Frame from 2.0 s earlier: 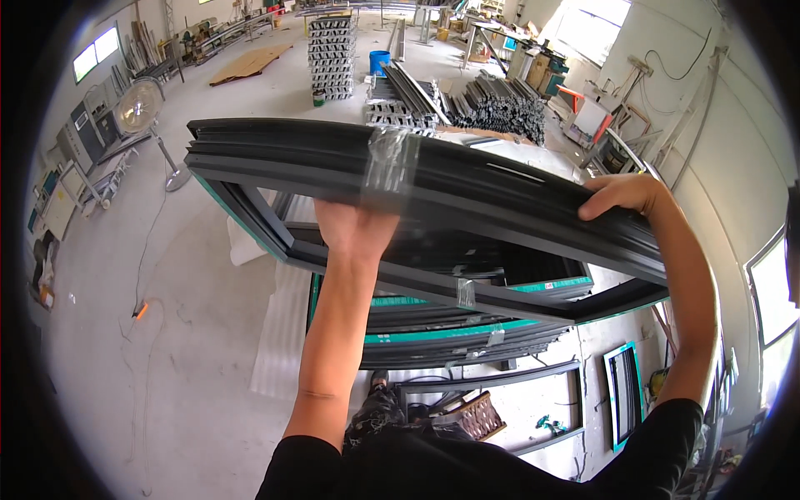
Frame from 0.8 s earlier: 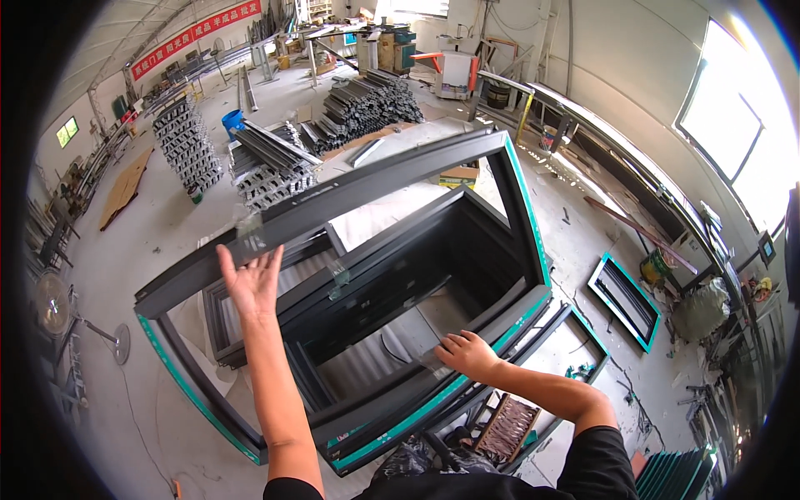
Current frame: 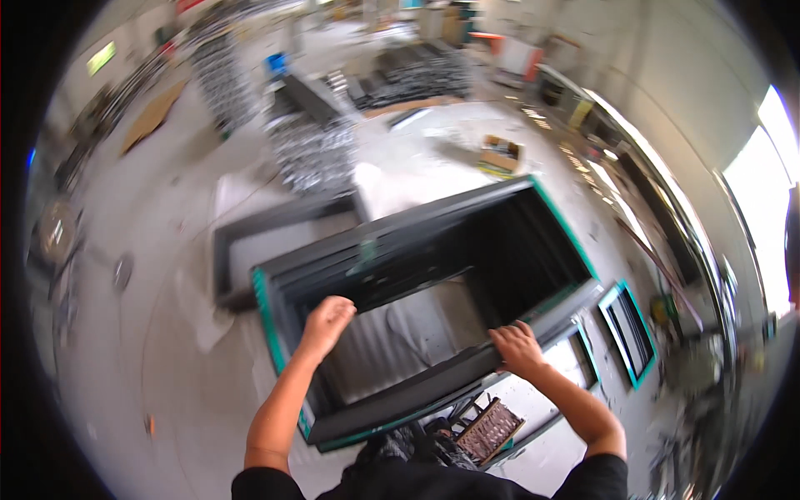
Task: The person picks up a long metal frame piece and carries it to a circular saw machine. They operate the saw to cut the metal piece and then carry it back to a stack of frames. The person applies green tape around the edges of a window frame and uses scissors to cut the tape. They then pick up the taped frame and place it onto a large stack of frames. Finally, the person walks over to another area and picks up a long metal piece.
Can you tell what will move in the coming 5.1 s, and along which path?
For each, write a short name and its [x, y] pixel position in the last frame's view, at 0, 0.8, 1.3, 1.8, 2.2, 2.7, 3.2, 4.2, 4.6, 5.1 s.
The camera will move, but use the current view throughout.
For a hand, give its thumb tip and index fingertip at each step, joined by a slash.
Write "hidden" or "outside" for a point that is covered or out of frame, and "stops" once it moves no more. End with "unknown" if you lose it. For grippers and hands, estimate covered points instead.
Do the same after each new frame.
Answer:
large black window frame with green tape: [419, 306] [413, 317] [426, 309] [422, 316] [449, 343] hidden outside outside outside hidden
left hand: [351, 309]/[351, 306] [384, 419]/[365, 406] [382, 425]/[369, 408] [382, 426]/[362, 414] [371, 410]/[346, 407] [361, 384]/[344, 377] [353, 363]/[341, 362] [438, 445]/[436, 434] outside [486, 492]/[482, 491]
right hand: [501, 368]/[493, 331] [509, 366]/[506, 339] [513, 366]/[510, 341] [506, 367]/[505, 346] [478, 427]/[490, 413] outside outside outside outside outside

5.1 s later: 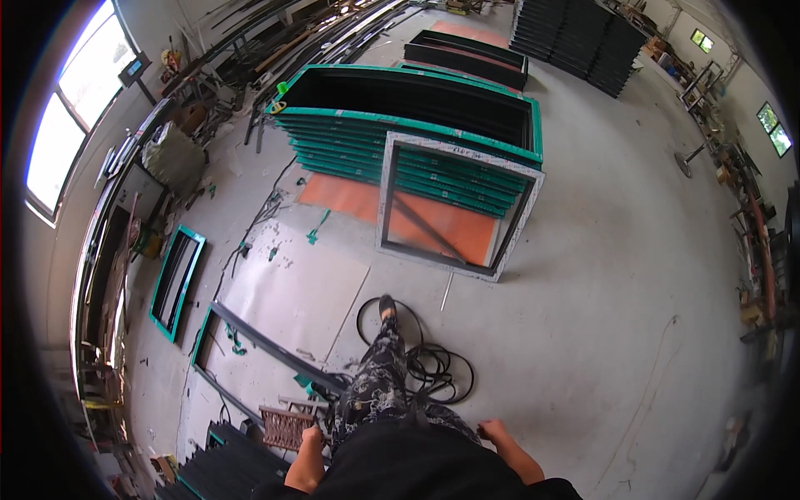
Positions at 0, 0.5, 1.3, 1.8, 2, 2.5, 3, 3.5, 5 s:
small square frame with white film: [456, 206] [456, 206] [446, 210] [452, 205] [451, 202] [444, 203] [433, 247] [423, 266] [593, 257]
pair of thin black strips: [428, 229] [428, 229] [428, 229] [428, 229] [424, 229] [429, 235] [479, 284] [485, 341] [671, 296]
left hand: [320, 424]/[322, 428] [333, 219]/[330, 224] [432, 155]/[432, 149] [430, 157]/[431, 138] [426, 153]/[427, 134] [431, 154]/[434, 134] [421, 206]/[422, 182] [451, 226]/[432, 237] [649, 239]/[635, 237]
right hand: [477, 422]/[476, 426] [444, 295]/[441, 296] [476, 308]/[473, 309] [459, 291]/[460, 292] [445, 259]/[447, 257] [444, 252]/[443, 254] [476, 331]/[476, 334] [440, 368]/[437, 369] [640, 313]/[640, 314]

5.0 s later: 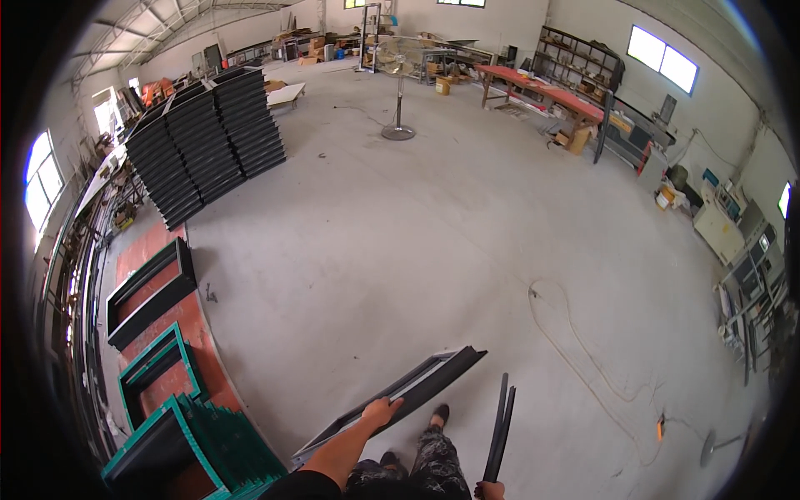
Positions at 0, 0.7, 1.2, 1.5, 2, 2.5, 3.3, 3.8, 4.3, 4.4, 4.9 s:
small square frame with white film: [390, 406] [368, 369] [355, 342] stops
pair of thin black strips: [500, 431] [481, 357] [468, 336] [459, 337] [421, 351] [393, 335] [382, 340] stops
left hand: [402, 400]/[388, 405] [369, 321]/[361, 326] [360, 356]/[351, 358] [334, 376]/[329, 385] [388, 474]/[389, 482] outside outside outside outside outside outside
right hand: [479, 483]/[479, 486] [503, 400]/[507, 401] [488, 380]/[493, 380] [481, 374]/[485, 373] [439, 367]/[441, 369] [425, 358]/[429, 349] [428, 412]/[428, 411] [328, 463]/[328, 461] [290, 475]/[289, 474] [275, 488]/[274, 488] outside

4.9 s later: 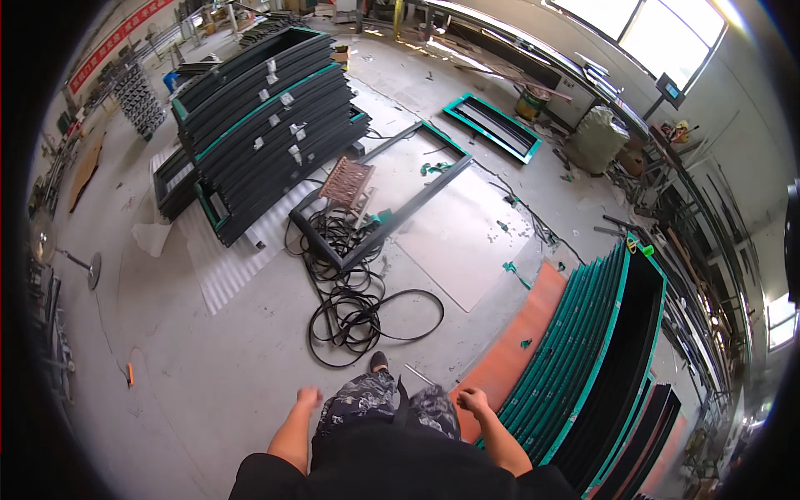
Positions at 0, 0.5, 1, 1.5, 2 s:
left hand: [316, 386]/[320, 391] [353, 320]/[358, 327] [400, 239]/[397, 247] [377, 299]/[381, 311] [323, 348]/[329, 347]
right hand: [460, 393]/[459, 393] [481, 334]/[482, 338] [494, 199]/[493, 199] [458, 221]/[457, 222] [426, 234]/[431, 234]

